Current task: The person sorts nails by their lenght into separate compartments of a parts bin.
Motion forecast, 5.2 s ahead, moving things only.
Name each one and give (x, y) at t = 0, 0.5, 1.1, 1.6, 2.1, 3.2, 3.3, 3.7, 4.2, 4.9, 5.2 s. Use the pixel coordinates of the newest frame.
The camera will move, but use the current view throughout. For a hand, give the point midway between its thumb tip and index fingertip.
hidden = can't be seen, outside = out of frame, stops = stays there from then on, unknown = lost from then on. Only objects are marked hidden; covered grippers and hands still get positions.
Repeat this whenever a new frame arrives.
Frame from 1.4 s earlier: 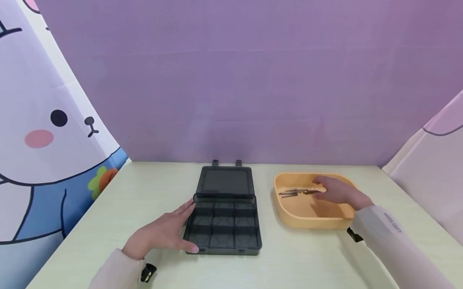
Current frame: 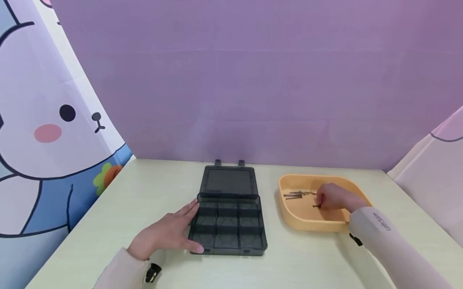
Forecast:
long dark metal nail: (318, 206) (316, 207) (328, 197) (311, 187) (281, 193) (249, 212) (250, 229) stops
right hand: (320, 207) (320, 205) (323, 191) (310, 187) (278, 197) (247, 215) (248, 214) (260, 210) (294, 187) (322, 195) (317, 193)

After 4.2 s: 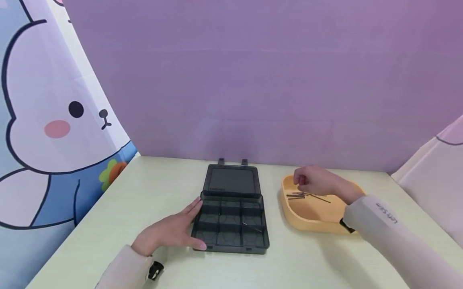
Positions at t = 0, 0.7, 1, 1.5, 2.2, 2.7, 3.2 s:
long dark metal nail: (321, 199) (321, 199) (321, 197) (321, 204) (318, 208) (326, 217) (330, 217)
right hand: (296, 187) (324, 196) (319, 193) (319, 199) (314, 205) (326, 215) (325, 213)

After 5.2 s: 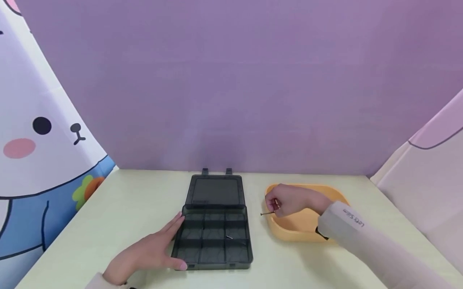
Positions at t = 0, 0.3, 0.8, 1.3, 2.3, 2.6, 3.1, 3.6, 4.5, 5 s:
long dark metal nail: (268, 213) (257, 214) (236, 226) (240, 236) stops
long dark metal nail: hidden hidden hidden hidden (278, 203) (275, 203) (279, 208) (280, 208) (272, 204) (246, 221)
right hand: (275, 212) (264, 215) (242, 228) (249, 220) (287, 206) (283, 208) (282, 208) (281, 208) (275, 205) (250, 222)

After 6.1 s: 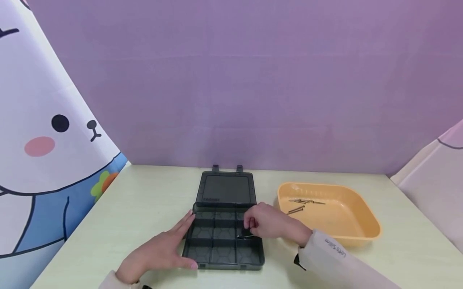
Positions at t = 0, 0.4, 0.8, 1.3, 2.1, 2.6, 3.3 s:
right hand: (249, 230) (260, 220) (278, 211) (294, 204) (296, 209) (295, 209) (298, 207)

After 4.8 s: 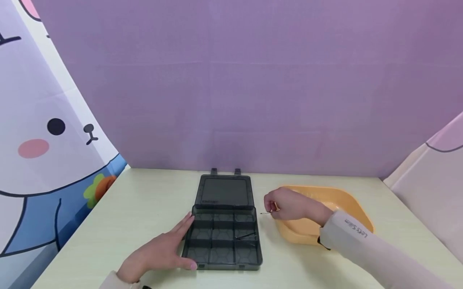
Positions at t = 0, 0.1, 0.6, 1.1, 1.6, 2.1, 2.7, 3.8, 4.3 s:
long dark metal nail: (268, 213) (264, 215) (249, 227) (248, 236) stops
right hand: (270, 214) (267, 216) (250, 228) (247, 229) (252, 225) (268, 217) (285, 208) (290, 211) (288, 213)

